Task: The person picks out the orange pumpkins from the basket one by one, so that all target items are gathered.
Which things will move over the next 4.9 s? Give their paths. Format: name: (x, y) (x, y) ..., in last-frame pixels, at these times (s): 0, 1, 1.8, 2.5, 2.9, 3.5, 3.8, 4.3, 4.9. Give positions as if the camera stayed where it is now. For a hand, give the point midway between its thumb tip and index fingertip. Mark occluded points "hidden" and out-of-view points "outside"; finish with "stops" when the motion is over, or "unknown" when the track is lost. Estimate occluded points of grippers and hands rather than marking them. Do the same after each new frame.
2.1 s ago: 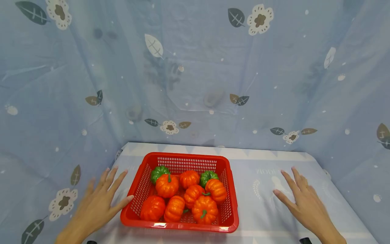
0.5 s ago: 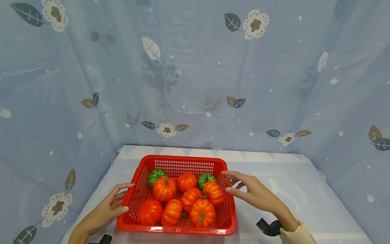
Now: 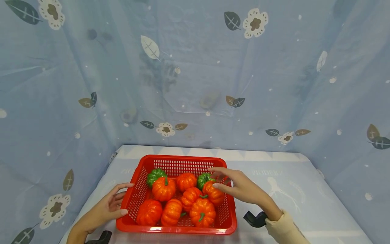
orange toy pumpkin: (163, 189) (163, 189) (164, 189) (163, 189) (164, 182) (183, 170) (196, 162) (217, 161) (242, 163)
right hand: (209, 179) (168, 178) (159, 189) (158, 190) (159, 183) (177, 168) (192, 162) (214, 160) (240, 161)

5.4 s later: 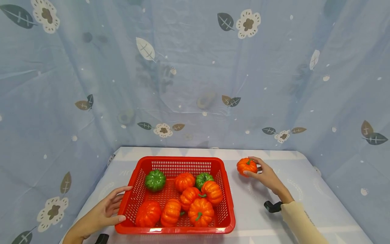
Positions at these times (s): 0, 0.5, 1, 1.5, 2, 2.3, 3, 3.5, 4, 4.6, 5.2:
orange toy pumpkin: (211, 192) (211, 192) (211, 192) (211, 192) (211, 192) (211, 192) (211, 192) (211, 192) (212, 192) (209, 180) (219, 173)
right hand: (245, 165) (245, 167) (245, 168) (246, 159) (231, 157) (219, 160) (194, 173) (200, 194) (204, 198) (202, 181) (214, 171)

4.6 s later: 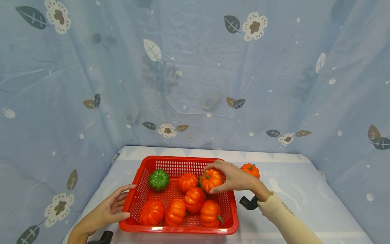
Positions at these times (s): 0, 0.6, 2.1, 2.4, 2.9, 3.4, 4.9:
orange toy pumpkin: (213, 180) (223, 174) (267, 166) (268, 168) (270, 171) stops
right hand: (205, 181) (218, 172) (266, 162) (269, 164) (270, 167) (269, 169) (228, 156)

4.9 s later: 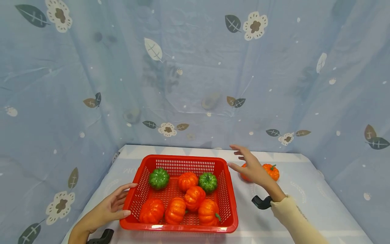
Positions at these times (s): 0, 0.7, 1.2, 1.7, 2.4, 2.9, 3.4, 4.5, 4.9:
orange toy pumpkin: (175, 211) (175, 211) (175, 211) (174, 211) (176, 212) (177, 212) (179, 207) (199, 186) (212, 178)
right hand: (228, 156) (189, 172) (175, 204) (171, 214) (167, 210) (174, 216) (175, 211) (196, 186) (209, 178)

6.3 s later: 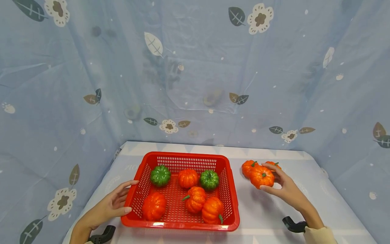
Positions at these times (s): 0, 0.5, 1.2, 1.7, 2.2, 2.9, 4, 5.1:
orange toy pumpkin: (262, 178) (278, 179) (297, 178) (297, 176) (293, 173) stops
right hand: (261, 175) (277, 175) (298, 175) (300, 173) (297, 171) (297, 168) (239, 151) (187, 179)

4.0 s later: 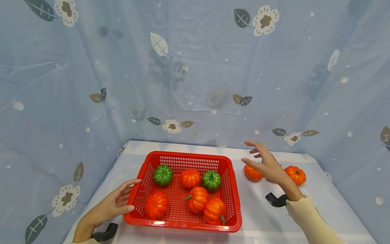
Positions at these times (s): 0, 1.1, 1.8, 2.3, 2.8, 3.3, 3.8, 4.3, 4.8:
orange toy pumpkin: (197, 200) (197, 200) (196, 202) (195, 201) (196, 186) (201, 177) (211, 175) (225, 173) (239, 175)
right hand: (242, 152) (189, 179) (190, 202) (189, 203) (190, 188) (195, 177) (206, 174) (222, 172) (238, 173)

